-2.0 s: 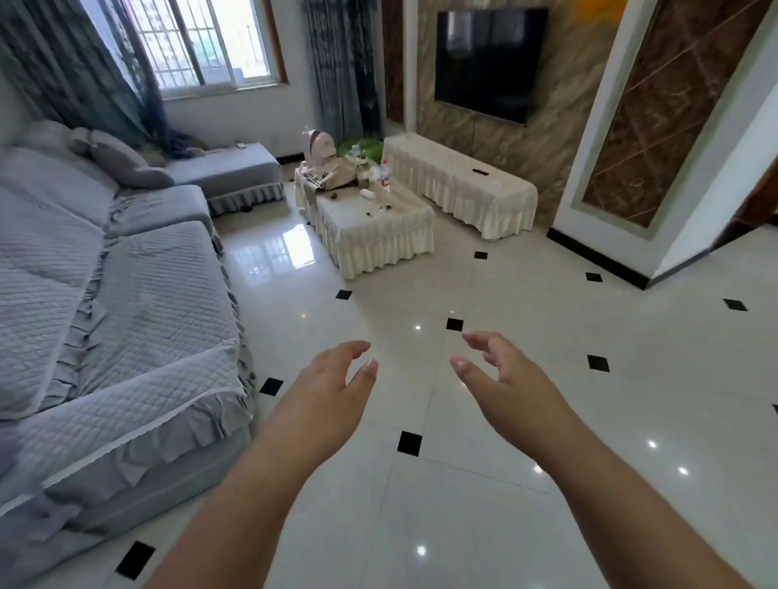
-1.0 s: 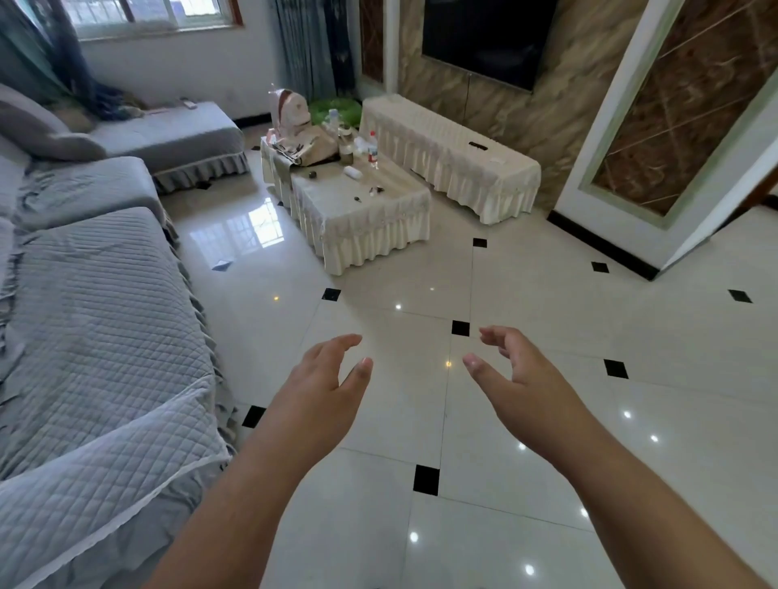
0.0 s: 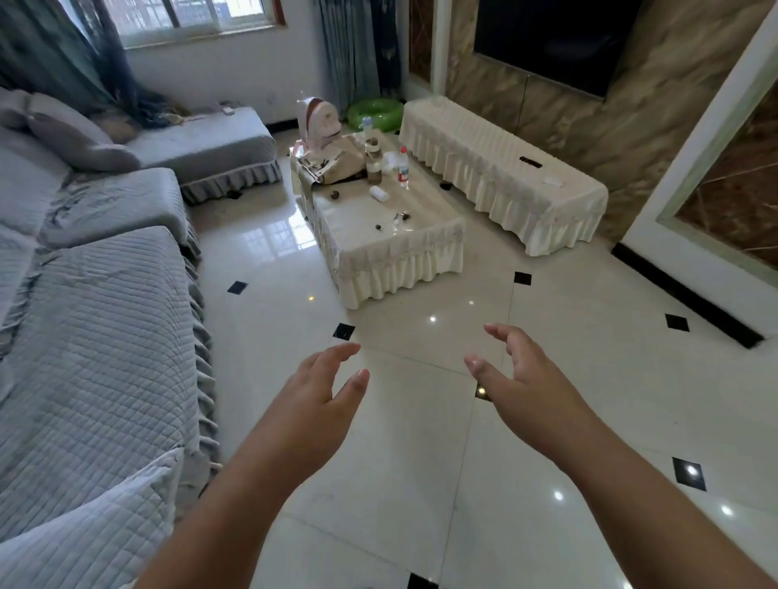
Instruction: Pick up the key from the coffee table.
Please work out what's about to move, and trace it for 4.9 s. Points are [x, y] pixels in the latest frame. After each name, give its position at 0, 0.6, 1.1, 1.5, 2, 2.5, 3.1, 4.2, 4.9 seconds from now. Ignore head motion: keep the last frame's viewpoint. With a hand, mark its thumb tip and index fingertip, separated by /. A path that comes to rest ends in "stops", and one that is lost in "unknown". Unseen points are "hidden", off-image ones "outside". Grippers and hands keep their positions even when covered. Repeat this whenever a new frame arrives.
left hand: [362, 369]/[358, 342] [356, 235]/[359, 227] [349, 191]/[353, 190] [363, 152]/[362, 151] [382, 123]/[380, 124] [374, 111]/[372, 113] [373, 109]/[368, 112] [392, 177]/[389, 180] [393, 187]/[390, 189]
right hand: [472, 353]/[486, 319] [423, 219]/[440, 207] [402, 186]/[418, 177] [403, 147]/[413, 143] [422, 119]/[428, 116] [411, 103]/[418, 101] [406, 108]/[410, 109] [413, 203]/[414, 205] [409, 209]/[411, 211]

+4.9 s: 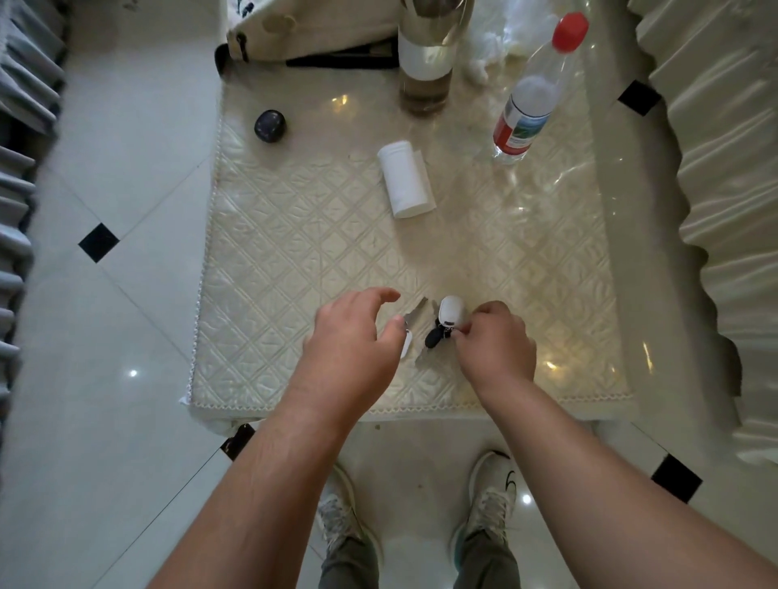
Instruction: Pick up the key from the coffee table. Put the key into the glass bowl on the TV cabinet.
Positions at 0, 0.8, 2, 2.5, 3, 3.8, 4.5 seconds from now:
bunch of black keys with white fob: [442, 324] [374, 307] [338, 330] hidden hidden hidden hidden
left hand: [401, 311]/[397, 288] [398, 296]/[403, 277] [337, 298]/[338, 287] unknown
right hand: [462, 328]/[469, 328] [398, 290]/[397, 282] [415, 313]/[417, 317] unknown

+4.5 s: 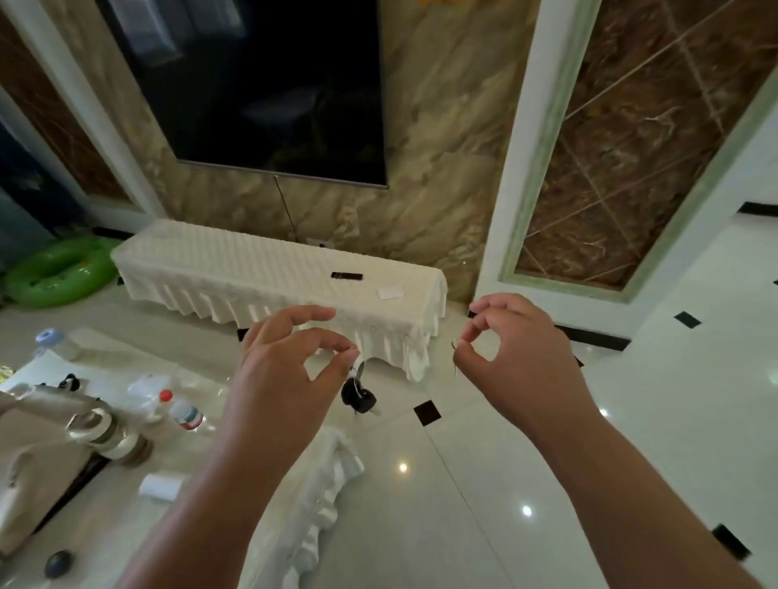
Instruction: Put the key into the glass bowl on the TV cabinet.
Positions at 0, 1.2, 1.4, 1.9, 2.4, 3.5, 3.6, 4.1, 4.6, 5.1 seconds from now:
bunch of black keys with white fob: [357, 392] [313, 227] [307, 215] [310, 179] [295, 195] [162, 191] [155, 192] [122, 169] [108, 155] [59, 159]
silver key with white tag: [455, 357] [371, 218] [358, 203] [344, 166] [321, 165] [182, 169] [172, 170] [134, 151] [118, 138] [74, 142]
left hand: [353, 355]/[350, 352] [315, 208]/[315, 207] [307, 196]/[307, 195] [301, 167]/[301, 165] [283, 185]/[281, 182] [151, 182]/[149, 182] [144, 182]/[142, 183] [110, 164]/[108, 162] [96, 151]/[94, 147] [51, 154]/[49, 152]
right hand: [460, 346]/[468, 348] [374, 208]/[374, 206] [360, 194]/[360, 193] [341, 159]/[343, 161] [316, 163]/[316, 164] [180, 168]/[180, 168] [170, 168]/[171, 168] [133, 154]/[134, 152] [117, 139]/[119, 138] [74, 142]/[76, 142]

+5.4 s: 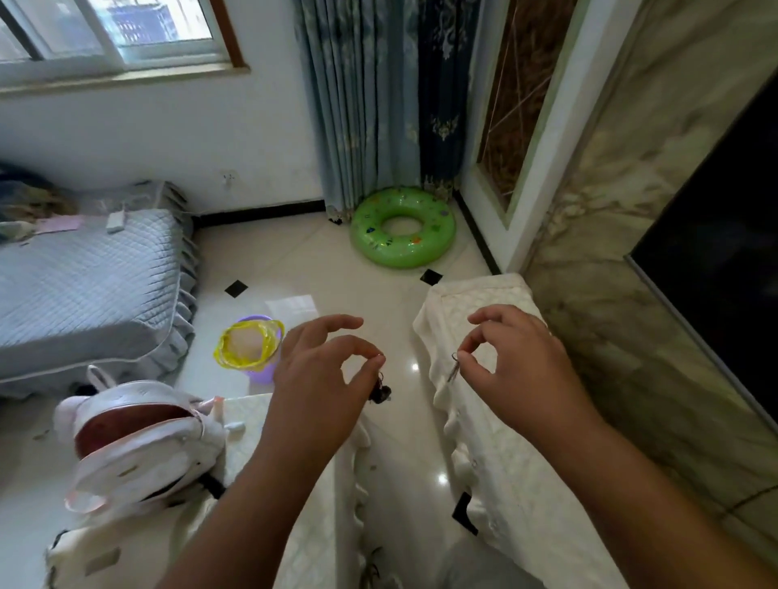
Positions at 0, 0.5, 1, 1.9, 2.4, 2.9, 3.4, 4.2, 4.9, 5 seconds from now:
bunch of black keys with white fob: [379, 391] [385, 268] [410, 210] [408, 128] [449, 123] [498, 133] [514, 195] [522, 259] [510, 275] [510, 276]
silver key with white tag: [455, 368] [439, 263] [458, 213] [462, 153] [490, 190] [513, 222] [534, 250] [509, 314] [500, 321] [502, 316]
left hand: [381, 359]/[379, 358] [385, 249]/[383, 248] [408, 190]/[406, 189] [415, 116]/[413, 116] [456, 114]/[455, 113] [503, 128]/[504, 126] [520, 192]/[520, 190] [525, 256]/[525, 254] [515, 272]/[515, 271] [514, 274]/[513, 273]
right hand: [458, 356]/[463, 357] [443, 238]/[446, 239] [463, 183]/[464, 183] [463, 122]/[465, 124] [498, 130]/[498, 131] [538, 154]/[539, 156] [539, 229]/[537, 229] [515, 301]/[513, 300] [510, 310]/[510, 312] [515, 303]/[521, 307]

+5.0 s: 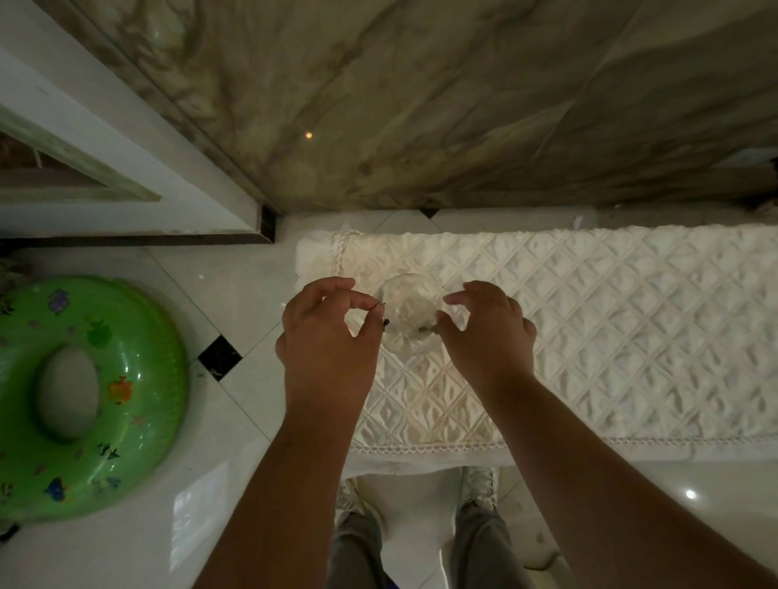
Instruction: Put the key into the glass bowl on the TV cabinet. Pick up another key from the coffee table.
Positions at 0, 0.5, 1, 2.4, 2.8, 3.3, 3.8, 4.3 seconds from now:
bunch of black keys with white fob: [385, 323] [399, 331] [413, 349] [413, 349] [413, 349] hidden hidden hidden
silver key with white tag: [427, 328] [419, 313] [419, 313] [419, 313] [419, 313] hidden hidden hidden
left hand: [382, 307]/[379, 308] [393, 319]/[392, 317] [384, 330]/[384, 314] unknown
right hand: [440, 313]/[445, 298] [457, 310]/[468, 290] [453, 316]/[465, 296] unknown

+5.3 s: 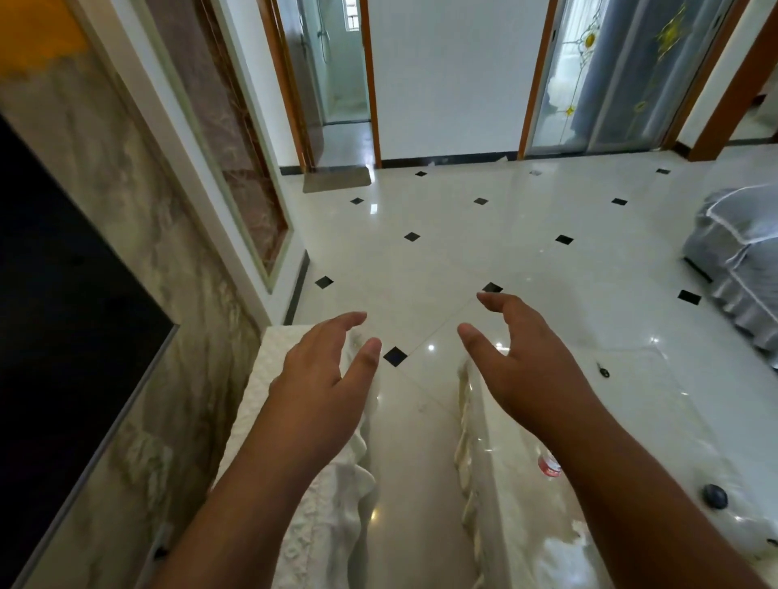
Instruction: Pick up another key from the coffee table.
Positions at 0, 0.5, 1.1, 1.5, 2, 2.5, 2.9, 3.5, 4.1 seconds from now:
left hand: [376, 335]/[369, 307] [364, 226]/[363, 212] [346, 158]/[348, 153] [371, 118]/[369, 115] [431, 91]/[430, 87] [471, 70]/[475, 67] [516, 59]/[524, 59] [615, 74]/[626, 74] [700, 79]/[716, 81]
right hand: [465, 325]/[480, 289] [433, 227]/[450, 208] [397, 165]/[412, 153] [408, 128]/[418, 121] [459, 100]/[469, 95] [501, 80]/[516, 75] [540, 74]/[556, 71] [645, 76]/[670, 78] [712, 98]/[738, 102]

